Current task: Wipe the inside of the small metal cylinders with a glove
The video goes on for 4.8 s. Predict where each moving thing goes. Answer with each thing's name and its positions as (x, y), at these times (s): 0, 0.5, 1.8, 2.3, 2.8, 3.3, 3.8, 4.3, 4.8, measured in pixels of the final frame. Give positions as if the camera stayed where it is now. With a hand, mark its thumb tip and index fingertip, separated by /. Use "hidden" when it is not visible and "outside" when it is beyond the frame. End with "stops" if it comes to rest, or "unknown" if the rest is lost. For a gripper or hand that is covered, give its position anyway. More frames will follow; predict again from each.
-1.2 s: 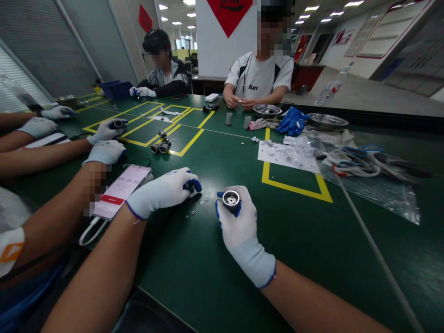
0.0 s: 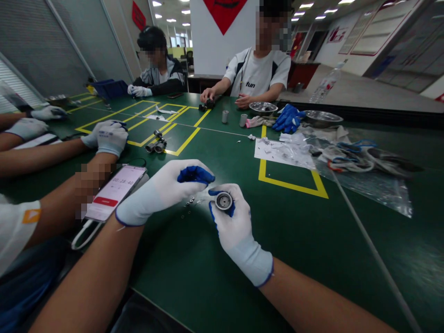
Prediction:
left hand: (209, 187)/(211, 180) (219, 190)/(220, 182) (222, 201)/(223, 196) (222, 209)/(217, 212) (227, 217)/(230, 217) (228, 222)/(240, 199) (196, 186)/(195, 185) (195, 196)/(193, 194) (216, 197)/(215, 193)
right hand: (213, 201)/(210, 195) (213, 199)/(213, 196) (210, 199)/(212, 200) (207, 205)/(206, 201) (211, 203)/(212, 199) (216, 199)/(218, 189) (218, 197)/(220, 189) (216, 199)/(218, 194) (215, 197)/(218, 198)

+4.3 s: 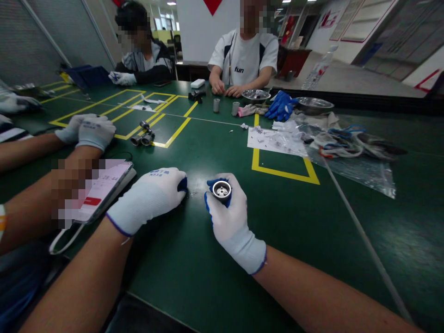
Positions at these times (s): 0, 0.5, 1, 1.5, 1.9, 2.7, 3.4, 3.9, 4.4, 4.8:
small metal cylinder: (222, 191) (221, 191) (222, 192) (214, 199) (212, 203) (213, 203) (216, 195) (217, 193) stops
left hand: (186, 190)/(185, 187) (207, 190)/(207, 185) (217, 195)/(216, 194) (211, 201)/(209, 205) (210, 202)/(207, 209) (211, 203)/(209, 210) (188, 181)/(179, 180) (184, 189)/(182, 188) (212, 184)/(213, 178) (210, 192)/(214, 180)
right hand: (208, 192)/(210, 187) (207, 190)/(210, 190) (207, 193)/(210, 188) (201, 198)/(204, 198) (197, 200)/(202, 201) (198, 199)/(202, 202) (208, 197)/(206, 192) (207, 193)/(210, 184) (211, 190)/(210, 185) (207, 192)/(209, 188)

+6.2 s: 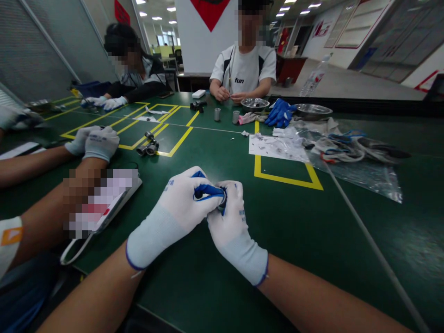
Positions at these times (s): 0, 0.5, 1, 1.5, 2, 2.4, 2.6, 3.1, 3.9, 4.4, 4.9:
left hand: (220, 195)/(215, 204) (230, 214)/(230, 196) (227, 204)/(230, 186) (228, 204)/(230, 194) (227, 203)/(228, 193) (226, 202)/(227, 193) (225, 203)/(228, 191) (227, 203)/(228, 191) (226, 204)/(227, 194) (227, 208)/(230, 195) (227, 208)/(226, 197)
right hand: (213, 203)/(212, 192) (216, 193)/(219, 188) unknown

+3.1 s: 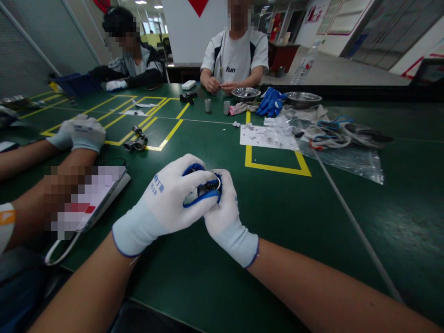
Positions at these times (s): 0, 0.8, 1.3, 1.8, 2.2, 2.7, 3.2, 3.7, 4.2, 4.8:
left hand: (216, 194)/(217, 182) (214, 195)/(216, 185) (216, 199)/(219, 186) (216, 198)/(215, 188) (213, 196)/(216, 167) (216, 198)/(219, 186) (213, 199)/(219, 187) (214, 203)/(221, 192) (207, 197)/(220, 189) (208, 195)/(213, 190)

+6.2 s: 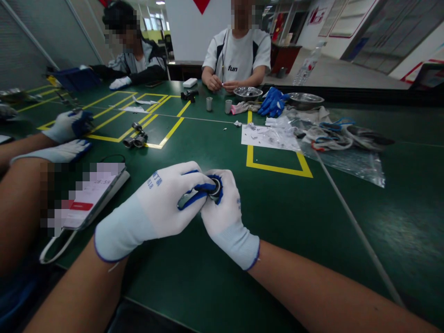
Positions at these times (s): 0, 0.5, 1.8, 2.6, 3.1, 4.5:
small metal cylinder: (215, 188) (211, 191) (215, 189) (216, 190) (212, 196) (211, 198)
left hand: (206, 194)/(211, 196) (204, 196)/(208, 195) (200, 173)/(202, 167) (213, 193)/(215, 188) (211, 198)/(211, 199) (216, 200)/(205, 187)
right hand: (203, 189)/(203, 181) (203, 196)/(201, 185) (203, 187)/(204, 182) (201, 189)/(205, 185) (198, 196)/(199, 191) (197, 196)/(200, 198)

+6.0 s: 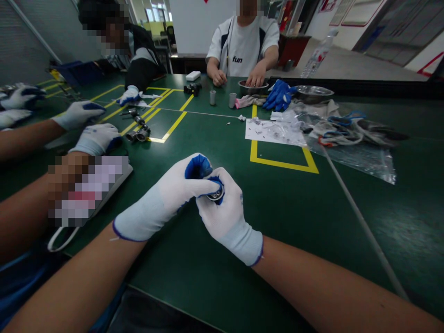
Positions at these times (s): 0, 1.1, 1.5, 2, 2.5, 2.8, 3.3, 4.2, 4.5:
small metal cylinder: (216, 191) (221, 183) (219, 183) (219, 183) (218, 183) (219, 183) (218, 183) (214, 190) (212, 193)
left hand: (219, 185)/(210, 175) (218, 189)/(218, 188) (217, 190)/(214, 190) (217, 190)/(217, 187) (215, 191)/(214, 191) (215, 192)/(215, 191) (213, 190)/(214, 192) (205, 194)/(211, 197) (206, 198)/(207, 200)
right hand: (200, 190)/(204, 190) (207, 180)/(208, 173) (205, 183)/(206, 173) (205, 185)/(208, 172) (206, 183)/(206, 172) (206, 183)/(205, 173) (205, 182)/(205, 173) (200, 190)/(199, 176) (195, 195)/(194, 182)

